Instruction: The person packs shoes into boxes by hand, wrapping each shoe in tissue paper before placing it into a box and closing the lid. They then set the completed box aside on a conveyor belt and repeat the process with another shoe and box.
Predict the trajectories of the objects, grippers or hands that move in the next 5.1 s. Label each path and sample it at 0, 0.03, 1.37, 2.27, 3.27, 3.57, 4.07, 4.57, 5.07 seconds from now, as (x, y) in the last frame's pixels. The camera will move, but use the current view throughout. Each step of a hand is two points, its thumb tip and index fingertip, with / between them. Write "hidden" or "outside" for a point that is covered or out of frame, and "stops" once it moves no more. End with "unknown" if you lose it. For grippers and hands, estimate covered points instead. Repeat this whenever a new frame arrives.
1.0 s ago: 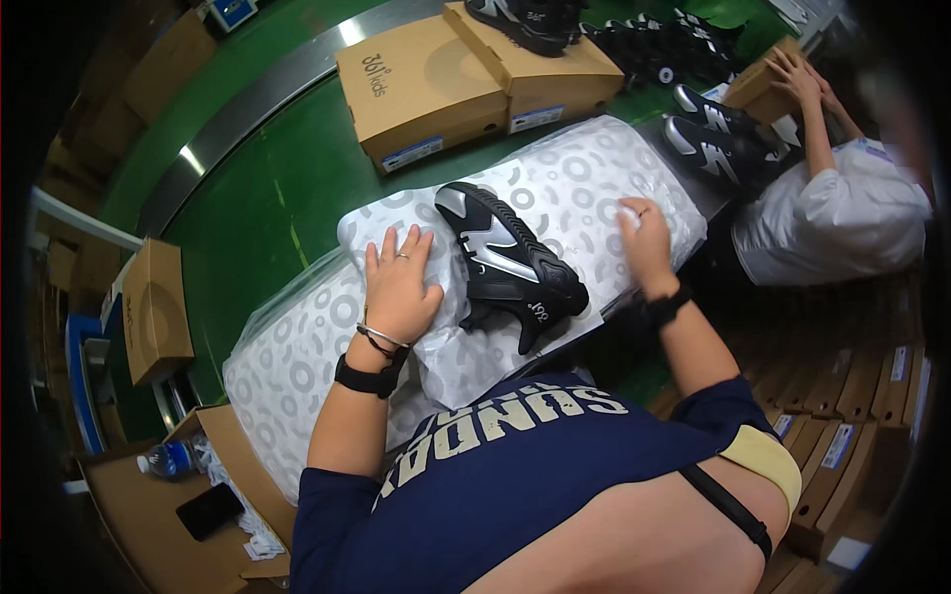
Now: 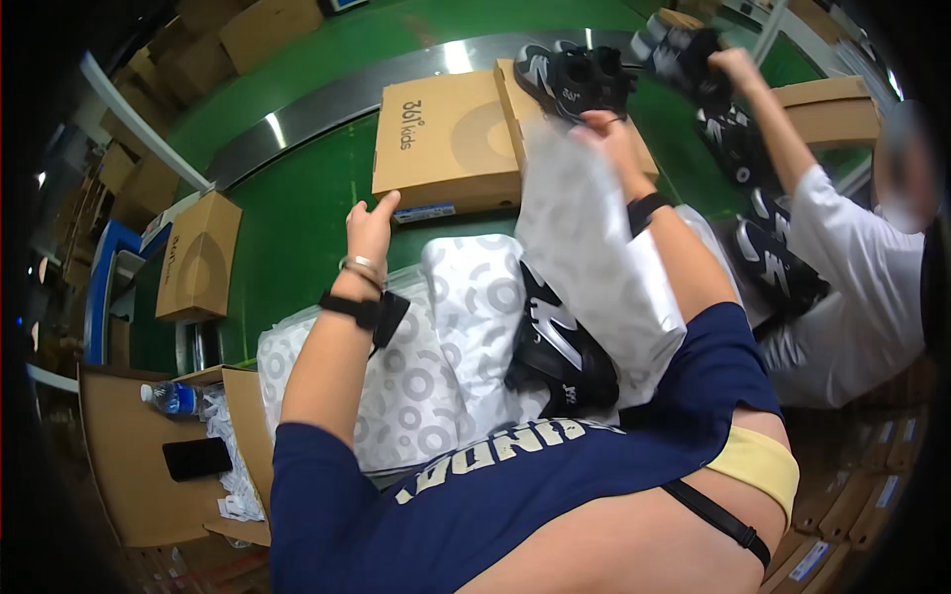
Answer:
brown 361° kids shoebox: (446, 144) (437, 147) (386, 202) (377, 187) (390, 177) (371, 177) (371, 174) (353, 191) (353, 191)
patterned white tissue sheet: (557, 275) (549, 286) (498, 343) (370, 173) (370, 173) hidden hidden hidden hidden
black and silver sneaker: (553, 82) (553, 82) (553, 82) (553, 82) (553, 82) (553, 82) (504, 91) (484, 190) (473, 346)
left hand: (403, 201)/(383, 206) (387, 191)/(375, 201) (435, 294)/(425, 255) (313, 233)/(293, 199) (269, 222)/(257, 214) (271, 208)/(286, 202) (355, 262)/(320, 221) (470, 282)/(436, 228) (347, 410)/(304, 412)
right hand: (587, 125)/(593, 112) (553, 138)/(562, 117) (561, 378)/(540, 328) (388, 248)/(381, 221) (514, 235)/(517, 217) (432, 237)/(418, 190) (521, 94)/(530, 78) (557, 108)/(528, 76) (479, 272)/(485, 256)

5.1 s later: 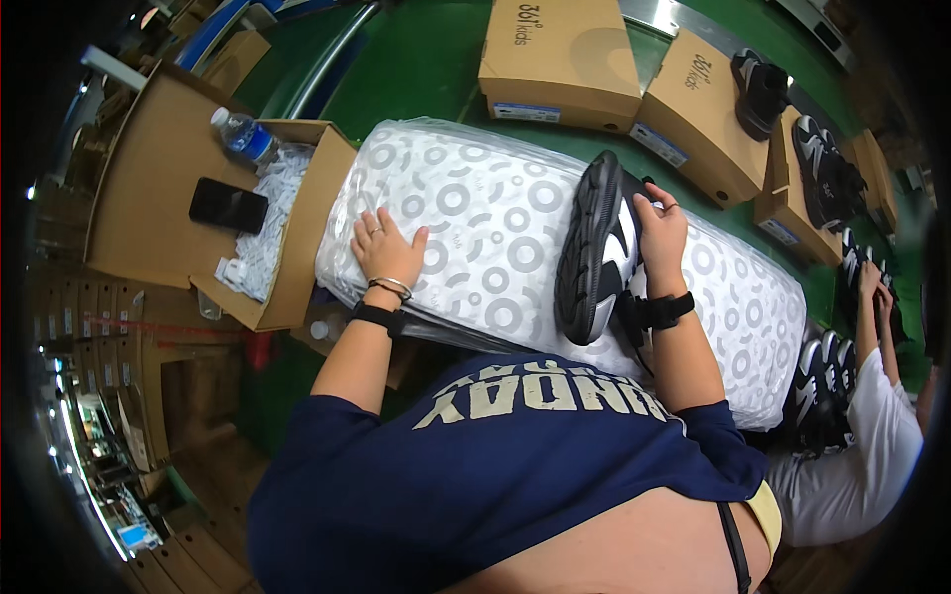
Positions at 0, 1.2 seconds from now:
patterned white tissue sheet: (513, 245) (642, 273)
left hand: (421, 232)/(376, 210) (625, 284)/(651, 243)
right hand: (636, 195)/(645, 187) (769, 83)/(770, 84)

